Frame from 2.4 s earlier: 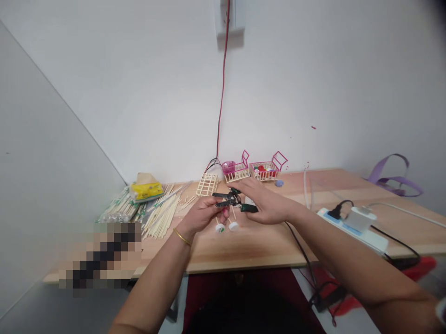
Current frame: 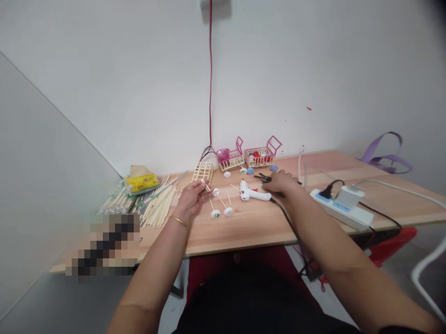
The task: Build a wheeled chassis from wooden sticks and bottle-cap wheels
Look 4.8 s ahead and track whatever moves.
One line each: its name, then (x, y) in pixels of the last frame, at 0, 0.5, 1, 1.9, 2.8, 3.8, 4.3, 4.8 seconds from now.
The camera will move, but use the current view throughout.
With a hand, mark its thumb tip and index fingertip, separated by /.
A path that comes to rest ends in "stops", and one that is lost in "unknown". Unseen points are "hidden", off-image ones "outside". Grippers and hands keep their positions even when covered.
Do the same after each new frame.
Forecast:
short wooden stick: (207, 186) (207, 187) (206, 188) (198, 192) (211, 194) (198, 180) (216, 182) (220, 184)
short wooden stick: (235, 186) (235, 186) (232, 188) (220, 191) (216, 191) (219, 186) (221, 183) (221, 182)
left hand: (209, 183)/(208, 182) (210, 186)/(209, 182) (208, 184)/(205, 185) (196, 196)/(196, 198) (210, 198)/(211, 200) (203, 181)/(200, 184) (220, 190)/(220, 192) (223, 192)/(222, 193)
right hand: (264, 186)/(274, 179) (261, 184)/(269, 176) (231, 191)/(234, 192) (224, 190)/(221, 193) (221, 192)/(217, 193) (228, 181)/(228, 181) (218, 183)/(221, 181) (218, 186)/(221, 188)

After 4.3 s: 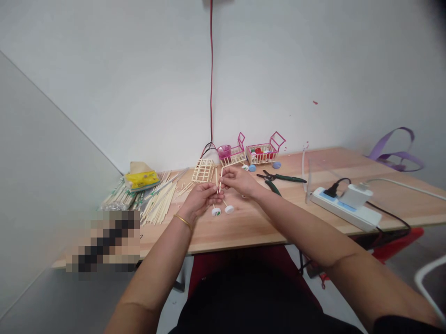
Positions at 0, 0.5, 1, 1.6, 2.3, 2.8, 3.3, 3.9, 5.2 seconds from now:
black cutting pliers with green handles: (273, 179) (273, 179) (273, 179) (273, 179) (273, 179) (273, 179) (271, 180) (270, 176) (232, 185)
short wooden stick: (217, 179) (220, 181) (215, 189) (217, 190) (217, 188) (217, 187) (213, 185) (210, 183) (220, 188)
short wooden stick: (221, 180) (222, 179) (226, 185) (226, 181) (221, 179) (220, 181) (214, 182) (211, 181) hidden
right hand: (219, 180)/(221, 178) (218, 184)/(222, 186) (227, 189)/(232, 189) (224, 186)/(229, 188) (219, 183)/(221, 186) (218, 184)/(221, 187) (267, 188)/(280, 178) (278, 187)/(281, 178) (242, 198)/(233, 186)

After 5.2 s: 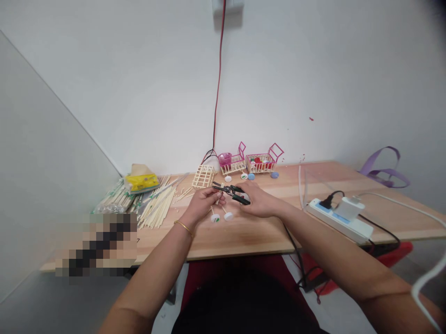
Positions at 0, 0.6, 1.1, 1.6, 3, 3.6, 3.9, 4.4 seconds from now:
right hand: (242, 205)/(234, 194) (243, 207)/(233, 192) (242, 208)/(233, 196) (245, 209)/(233, 200) (244, 209)/(234, 202) (244, 209)/(235, 204) (242, 210)/(238, 206) (237, 203)/(233, 195)

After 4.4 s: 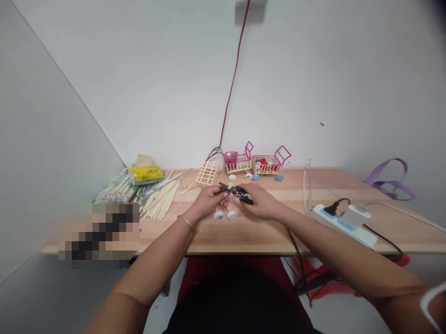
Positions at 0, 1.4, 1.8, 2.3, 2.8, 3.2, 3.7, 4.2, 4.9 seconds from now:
short wooden stick: (226, 193) (225, 188) (225, 186) (225, 186) (225, 185) (226, 186) (225, 185) stops
left hand: (231, 194)/(229, 199) (226, 191)/(225, 193) (226, 187)/(224, 189) (226, 187)/(226, 189) (228, 188)/(225, 190) (227, 189)/(227, 192) (227, 187)/(226, 189) stops
right hand: (242, 201)/(237, 194) (240, 196)/(232, 182) (240, 194)/(236, 186) (242, 196)/(234, 180) (241, 195)/(236, 183) stops

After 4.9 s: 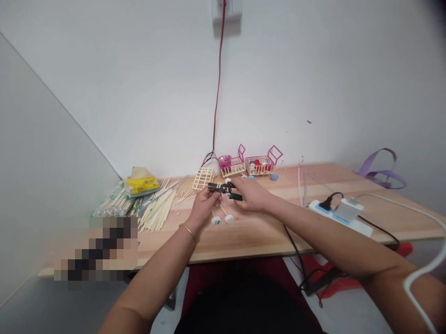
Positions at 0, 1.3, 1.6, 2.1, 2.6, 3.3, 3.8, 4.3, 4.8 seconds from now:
black cutting pliers with green handles: (228, 189) (230, 191) (229, 192) (230, 192) (230, 192) (268, 190) (276, 194) stops
short wooden stick: (218, 188) (219, 190) (220, 190) hidden hidden (210, 191) (210, 190) (211, 195) hidden
left hand: (222, 192)/(220, 193) (221, 194)/(221, 198) (221, 193)/(220, 198) (224, 193)/(221, 199) (226, 196)/(224, 201) (212, 188)/(212, 187) (215, 192)/(211, 191) (217, 196)/(212, 194) (202, 191)/(201, 186)
right hand: (235, 198)/(230, 188) (236, 200)/(231, 190) (235, 200)/(231, 189) (237, 200)/(233, 192) (237, 203)/(234, 191) (268, 199)/(275, 190) (231, 187)/(229, 184) (219, 194)/(219, 194) (224, 196)/(224, 198)

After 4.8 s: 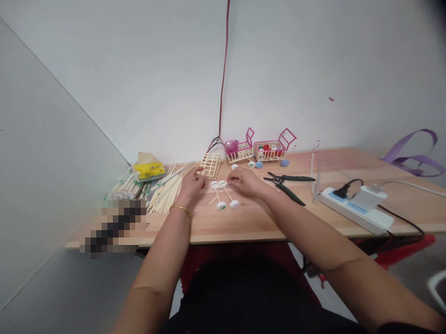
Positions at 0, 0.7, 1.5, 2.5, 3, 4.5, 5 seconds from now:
stick axle with white caps, one printed green: (217, 195) (217, 195) (220, 196) (221, 195) (217, 185) (216, 180) (219, 183)
short wooden stick: hidden hidden (231, 174) (226, 175) (226, 173) (230, 179) (225, 184)
left hand: (207, 176)/(206, 172) (208, 187)/(209, 187) (214, 186)/(216, 188) (215, 187)/(217, 187) (207, 187)/(211, 184) (224, 205)/(222, 201) (225, 208)/(222, 207)
right hand: (230, 182)/(229, 183) (233, 183)/(233, 185) (235, 181)/(236, 183) (237, 174)/(235, 176) (233, 170)/(233, 173) (238, 178)/(235, 180) (237, 200)/(231, 194)

